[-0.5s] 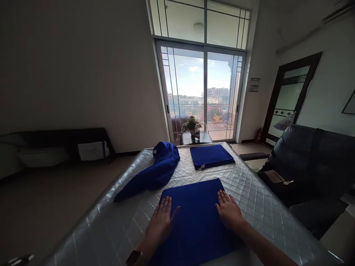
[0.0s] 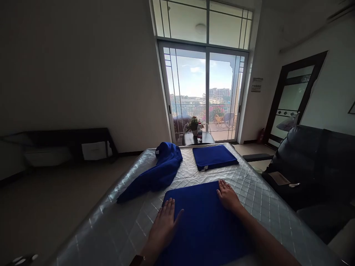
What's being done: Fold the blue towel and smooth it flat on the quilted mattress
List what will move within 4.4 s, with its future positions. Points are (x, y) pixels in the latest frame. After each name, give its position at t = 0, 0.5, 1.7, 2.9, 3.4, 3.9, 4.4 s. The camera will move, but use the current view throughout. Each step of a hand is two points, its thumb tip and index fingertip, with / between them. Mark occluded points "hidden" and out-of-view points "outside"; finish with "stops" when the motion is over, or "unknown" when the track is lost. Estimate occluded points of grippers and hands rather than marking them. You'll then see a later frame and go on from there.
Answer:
left hand: (181, 214)/(175, 201) (190, 207)/(183, 195) (184, 197)/(176, 188) (224, 192)/(220, 183) (194, 196)/(189, 187) (181, 197)/(174, 189) (181, 197)/(173, 189)

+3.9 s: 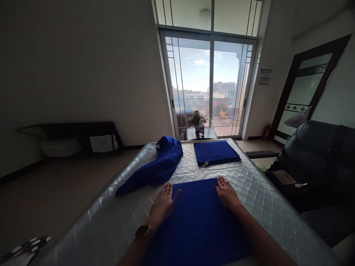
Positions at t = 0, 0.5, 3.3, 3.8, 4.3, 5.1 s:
folded blue towel: (197, 218) (196, 219) (197, 217) (190, 214) (198, 217) (194, 220)
right hand: (216, 187)/(218, 178) (216, 190)/(219, 180) (217, 197)/(220, 186) (219, 199)/(220, 187) (218, 197)/(220, 186) (220, 211)/(222, 197)

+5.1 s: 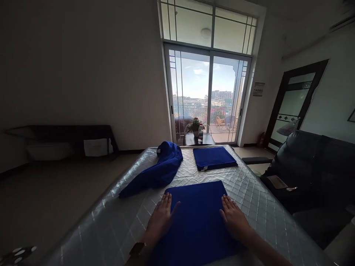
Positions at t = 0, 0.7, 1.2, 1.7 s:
left hand: (176, 205)/(171, 195) (232, 227)/(229, 207) unknown
right hand: (220, 210)/(221, 198) (225, 222)/(222, 206) (223, 220)/(224, 206) (227, 242)/(227, 222)

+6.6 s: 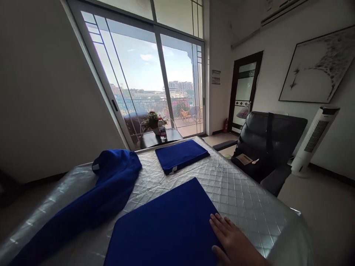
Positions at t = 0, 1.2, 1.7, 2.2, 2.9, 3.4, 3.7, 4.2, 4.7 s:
folded blue towel: (168, 233) (166, 239) (167, 239) (168, 242) (170, 238) (169, 240) (171, 241) (169, 238) (173, 235)
right hand: (214, 250)/(208, 221) (215, 248)/(209, 221) (215, 249)/(210, 222) (216, 248)/(210, 222) (215, 245)/(210, 221) (214, 246)/(208, 223) (194, 211)/(195, 195) (199, 208)/(195, 194) (197, 203)/(197, 190)

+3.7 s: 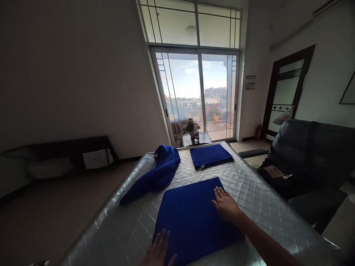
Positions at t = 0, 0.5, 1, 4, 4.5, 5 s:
right hand: (212, 201)/(215, 191) (217, 203)/(215, 191) (216, 198)/(217, 188) (210, 186)/(213, 178) (211, 191)/(213, 182) (212, 191)/(215, 183)

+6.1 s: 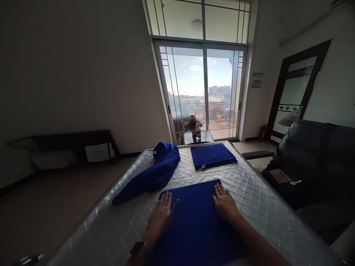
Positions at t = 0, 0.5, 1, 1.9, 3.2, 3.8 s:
right hand: (214, 196)/(216, 186) (211, 191)/(214, 182) (211, 190)/(214, 180) (213, 190)/(214, 180) (212, 190)/(215, 181) (213, 196)/(216, 185)

